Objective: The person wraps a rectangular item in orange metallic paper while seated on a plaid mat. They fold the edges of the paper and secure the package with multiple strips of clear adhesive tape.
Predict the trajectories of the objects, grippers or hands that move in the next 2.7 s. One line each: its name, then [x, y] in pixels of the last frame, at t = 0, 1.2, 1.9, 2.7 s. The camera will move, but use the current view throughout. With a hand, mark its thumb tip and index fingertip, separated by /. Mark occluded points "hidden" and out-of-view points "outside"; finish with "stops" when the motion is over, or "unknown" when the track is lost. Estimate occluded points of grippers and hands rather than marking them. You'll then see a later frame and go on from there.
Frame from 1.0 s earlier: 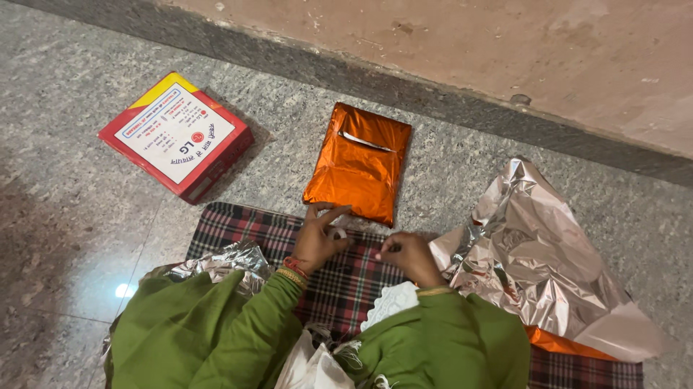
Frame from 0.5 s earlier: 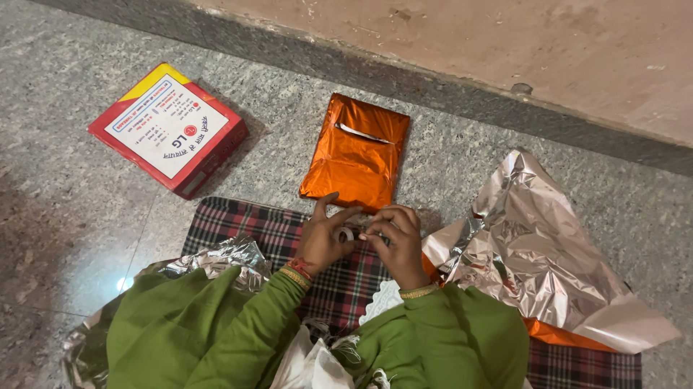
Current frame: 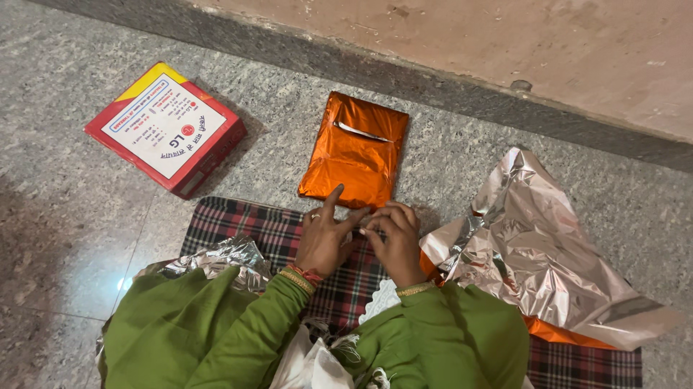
roll of clear tape: [352, 234] [356, 227] [368, 250] [371, 255]
strip of clear tape: hidden hidden [372, 215] [364, 186]
left hand: [355, 244]/[366, 207] [357, 241]/[352, 191] [367, 263]/[373, 212] [354, 234]/[357, 226]
right hand: [367, 233]/[374, 230] [367, 225]/[368, 220] [377, 219]/[376, 212] [374, 179]/[372, 181]

